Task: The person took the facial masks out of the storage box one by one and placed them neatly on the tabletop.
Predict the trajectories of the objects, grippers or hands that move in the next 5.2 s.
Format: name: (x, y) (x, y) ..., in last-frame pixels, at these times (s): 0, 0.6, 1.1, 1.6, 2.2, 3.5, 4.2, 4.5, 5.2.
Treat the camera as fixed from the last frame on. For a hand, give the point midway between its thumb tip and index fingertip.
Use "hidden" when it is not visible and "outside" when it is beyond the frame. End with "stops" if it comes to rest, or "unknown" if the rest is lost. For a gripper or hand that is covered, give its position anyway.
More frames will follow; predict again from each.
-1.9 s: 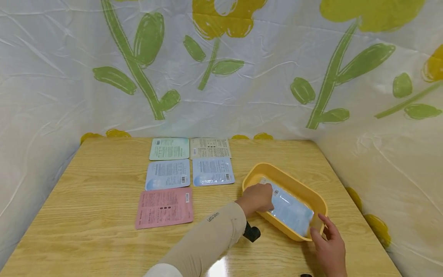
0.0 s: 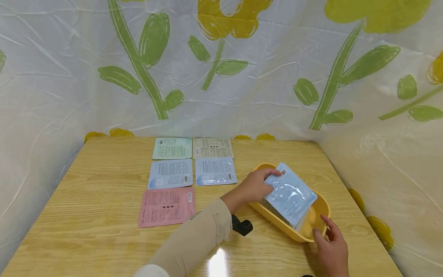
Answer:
light blue facial mask packet: (289, 195) (269, 177) (250, 168) (228, 168) (217, 179) (221, 195) stops
left hand: (284, 182) (266, 168) (247, 162) (223, 164) (217, 180) (215, 196) (213, 198) stops

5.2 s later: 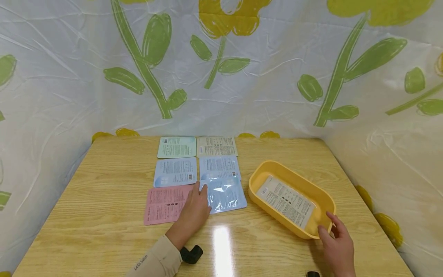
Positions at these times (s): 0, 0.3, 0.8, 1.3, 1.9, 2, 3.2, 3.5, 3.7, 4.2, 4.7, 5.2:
cream facial mask packet: (286, 202) (286, 202) (286, 202) (286, 202) (286, 202) (286, 202) (289, 203) (291, 204) (292, 206) (292, 203) (293, 199) (297, 193)
left hand: (216, 197) (227, 199) (229, 200) (249, 185) (285, 182) (288, 184) (279, 196) (279, 198) (280, 199) (286, 191) (288, 190) (289, 183)

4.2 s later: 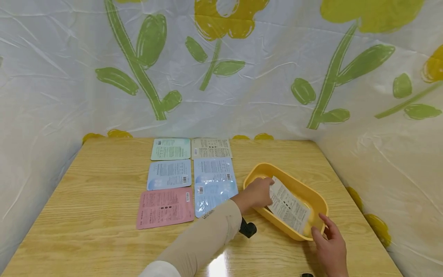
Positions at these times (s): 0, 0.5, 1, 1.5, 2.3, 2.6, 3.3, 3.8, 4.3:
cream facial mask packet: (287, 205) (287, 201) (291, 195) (280, 188) (239, 186) (223, 197) (201, 222) (201, 226) (203, 228)
left hand: (280, 192) (282, 192) (283, 185) (270, 179) (230, 184) (214, 197) (195, 227) (193, 234) (193, 237)
right hand: (325, 220) (324, 220) (325, 220) (324, 219) (324, 219) (324, 219) (326, 219) (327, 216) (335, 213)

